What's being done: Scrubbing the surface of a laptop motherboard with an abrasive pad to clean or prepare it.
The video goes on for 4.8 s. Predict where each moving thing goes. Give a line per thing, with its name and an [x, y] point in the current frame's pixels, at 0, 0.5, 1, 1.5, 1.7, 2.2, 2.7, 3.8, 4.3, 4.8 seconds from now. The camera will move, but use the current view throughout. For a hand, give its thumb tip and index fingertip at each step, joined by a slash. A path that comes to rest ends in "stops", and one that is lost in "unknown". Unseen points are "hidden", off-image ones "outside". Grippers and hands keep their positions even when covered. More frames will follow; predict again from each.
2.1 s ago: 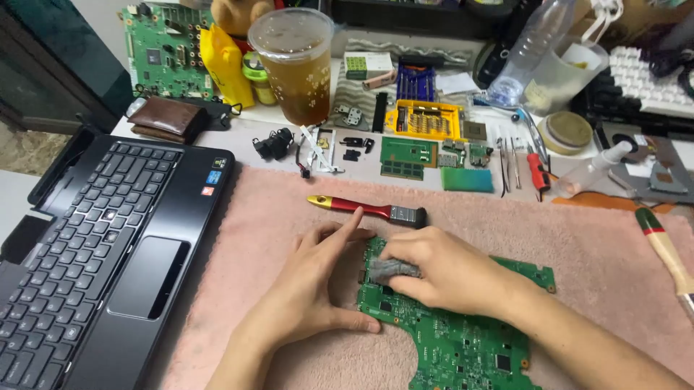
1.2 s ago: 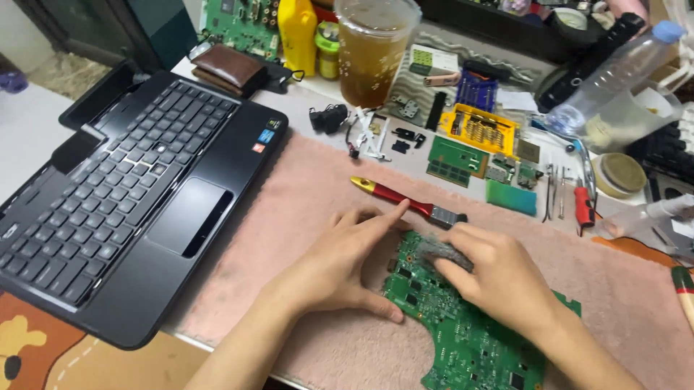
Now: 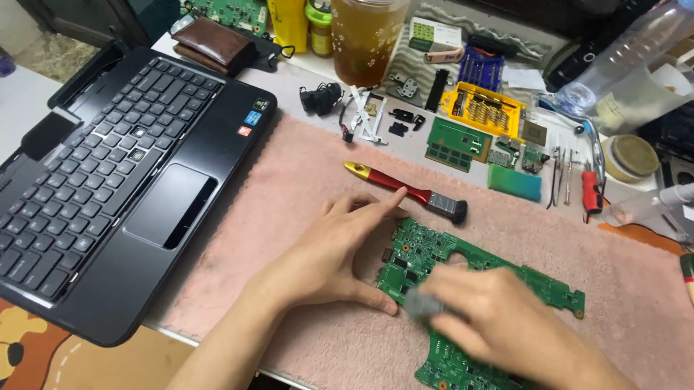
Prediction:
green laptop motherboard: [472, 305] [473, 309] [474, 308] [481, 305] [477, 308] [470, 314] [463, 309] [483, 331] [489, 325] [488, 332]
gray abrasive pad: [424, 304] [426, 321] [439, 318] [489, 229] [459, 229] [433, 233] [442, 239] [488, 247] [467, 248] [454, 272]
left hand: [395, 318]/[405, 191] [393, 316]/[402, 192] [394, 318]/[403, 192] [397, 318]/[411, 190] [408, 330]/[418, 202] [411, 327]/[430, 198] [410, 325]/[425, 202] [424, 345]/[463, 212] [434, 342]/[465, 209] [431, 343]/[464, 206]
right hand: [425, 315]/[414, 307] [419, 328]/[418, 318] [433, 328]/[428, 318] [472, 236]/[473, 226] [452, 238]/[450, 230] [446, 250]/[441, 237] [453, 252]/[455, 243] [485, 260]/[476, 251] [463, 256]/[453, 257] [452, 283]/[453, 267]

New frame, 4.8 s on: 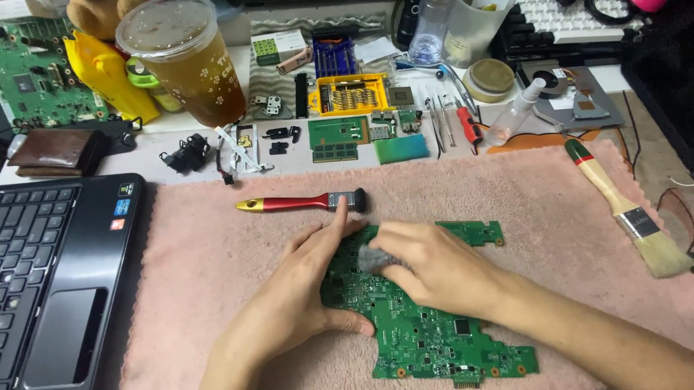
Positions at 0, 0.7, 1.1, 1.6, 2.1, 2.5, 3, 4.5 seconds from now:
green laptop motherboard: [412, 303] [416, 299] [413, 294] [405, 291] [402, 287] [399, 287] [397, 286] [396, 292]
gray abrasive pad: [375, 258] [381, 275] [379, 307] [379, 321] [383, 347] [379, 363] [388, 356] [401, 324]
left hand: [374, 337]/[343, 200] [373, 335]/[342, 202] [370, 339]/[339, 197] [361, 332]/[339, 199] [366, 332]/[343, 201] [368, 337]/[347, 205] [366, 339]/[354, 212] [363, 342]/[351, 218]
right hand: [378, 269]/[372, 254] [396, 276]/[379, 282] [392, 310]/[384, 299] [394, 323]/[402, 320] [401, 342]/[385, 344] [400, 360]/[387, 354] [401, 329]/[390, 347] [406, 298]/[396, 312]

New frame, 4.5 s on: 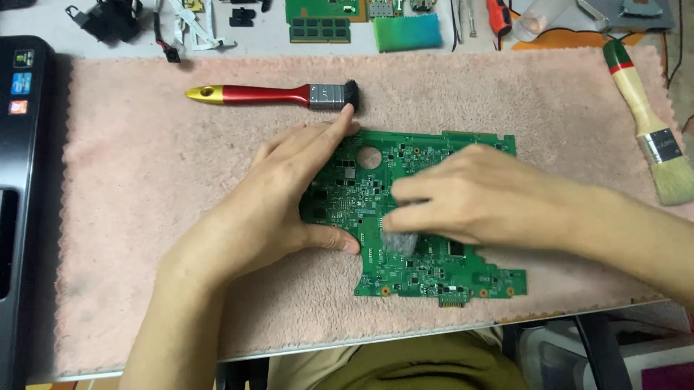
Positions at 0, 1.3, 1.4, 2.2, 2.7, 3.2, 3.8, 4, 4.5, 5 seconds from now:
green laptop motherboard: [399, 204] [390, 215] [394, 213] [399, 231] [399, 231] [392, 216] [394, 214] [394, 216] [395, 215] [398, 208]
gray abrasive pad: [400, 239] [397, 223] [399, 162] [419, 169] [461, 193] [424, 136] [458, 210] [507, 129] [440, 134] [434, 144]
left hand: [355, 257]/[350, 110] [355, 261]/[345, 114] [356, 262]/[345, 113] [395, 239]/[384, 151] [402, 219]/[402, 189] [357, 263]/[354, 127] [356, 256]/[338, 107] [357, 258]/[339, 111] [357, 258]/[344, 113] [357, 260]/[343, 107]
right hand: [407, 211]/[395, 226] [401, 197]/[385, 203] [418, 135]/[390, 157] [406, 182]/[401, 131] [470, 180]/[457, 166] [433, 152]/[393, 107] [449, 227]/[414, 198] [500, 140]/[503, 98] [416, 134]/[425, 130] [412, 151]/[409, 151]

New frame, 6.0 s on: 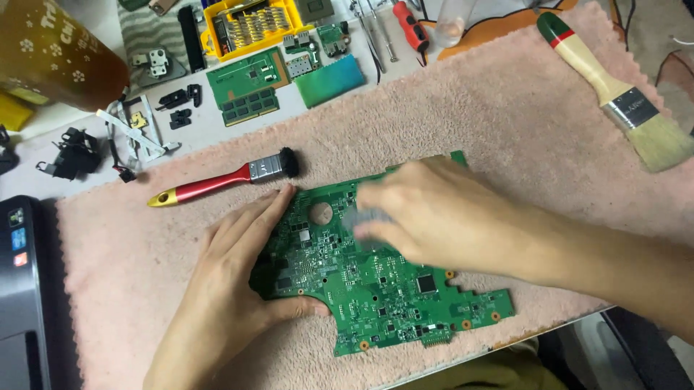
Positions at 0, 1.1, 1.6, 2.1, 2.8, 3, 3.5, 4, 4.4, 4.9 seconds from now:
gray abrasive pad: [367, 226] [538, 209] [496, 199] [483, 200] [471, 208] [479, 190] [478, 198] [466, 197] [445, 251] [450, 261]
left hand: [326, 320]/[290, 188] [349, 337]/[256, 250] [373, 330]/[319, 255] [371, 317]/[324, 250] [371, 319]/[321, 260] [369, 318]/[323, 262] [368, 321]/[322, 261] [368, 320]/[319, 267] [373, 322]/[322, 275] [375, 320]/[324, 278]
right hand: [356, 239]/[371, 231] [511, 202]/[511, 187] [471, 204]/[487, 181] [465, 209]/[472, 190] [456, 218]/[445, 207] [464, 202]/[460, 187] [463, 205]/[467, 187] [453, 204]/[459, 186] [428, 264]/[432, 243] [443, 274]/[440, 248]

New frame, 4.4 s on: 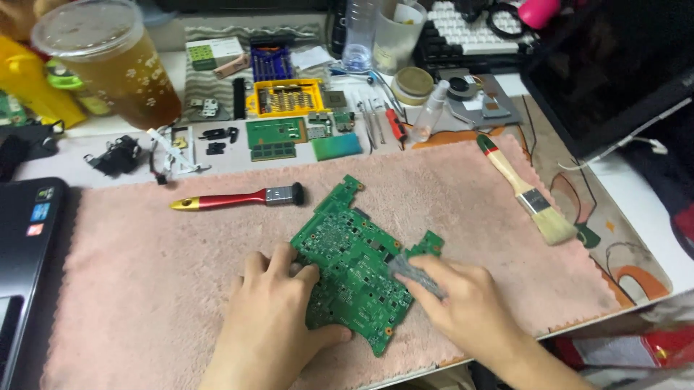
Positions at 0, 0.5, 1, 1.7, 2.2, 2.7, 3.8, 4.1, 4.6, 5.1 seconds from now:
green laptop motherboard: [349, 273] [349, 277] [349, 278] [349, 276] [350, 278] [336, 285] stops
gray abrasive pad: [414, 275] [417, 286] [425, 277] [440, 260] [442, 255] [430, 269] [382, 320] [387, 320] [405, 332] [407, 317]
left hand: [348, 339]/[310, 291] [349, 337]/[313, 291] [353, 337]/[314, 291] [352, 337]/[313, 291] [350, 338]/[315, 285] [339, 335]/[294, 256] [342, 334]/[276, 245] stops
right hand: [400, 285]/[405, 268] [410, 297]/[410, 275] [409, 286]/[405, 277] [428, 262]/[439, 255] [428, 262]/[431, 253] [413, 270]/[412, 268] [367, 331]/[372, 322] [372, 331]/[376, 324] [398, 344]/[395, 333] [400, 328]/[393, 312]

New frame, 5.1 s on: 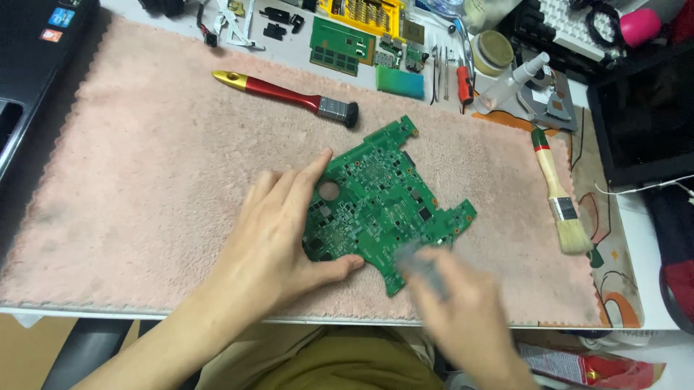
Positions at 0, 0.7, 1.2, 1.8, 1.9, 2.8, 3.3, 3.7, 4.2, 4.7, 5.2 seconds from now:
green laptop motherboard: [376, 211] [366, 210] [366, 211] [362, 207] [363, 208] [360, 219] [353, 218] [356, 214] [350, 212] [358, 211] [344, 216]
gray abrasive pad: [422, 269] [425, 203] [426, 196] [313, 274] [316, 272] [440, 185] [451, 175] [305, 208] [362, 220] [408, 231] hidden
left hand: [360, 267]/[329, 153] [359, 269]/[323, 151] [359, 267]/[324, 150] [319, 295]/[295, 154] [320, 283]/[292, 153] [324, 292]/[289, 155] [284, 271]/[280, 123] [273, 253]/[293, 105] [265, 251]/[270, 113] [264, 250]/[263, 107] [273, 249]/[251, 96]
right hand: [411, 277]/[409, 261] [421, 206]/[425, 195] [428, 204]/[426, 186] [326, 275]/[300, 250] [327, 281]/[299, 266] [454, 184]/[432, 168] [479, 182]/[444, 161] [323, 205]/[291, 197] [358, 232]/[317, 218] [420, 247]/[389, 220] [279, 204]/[241, 194]

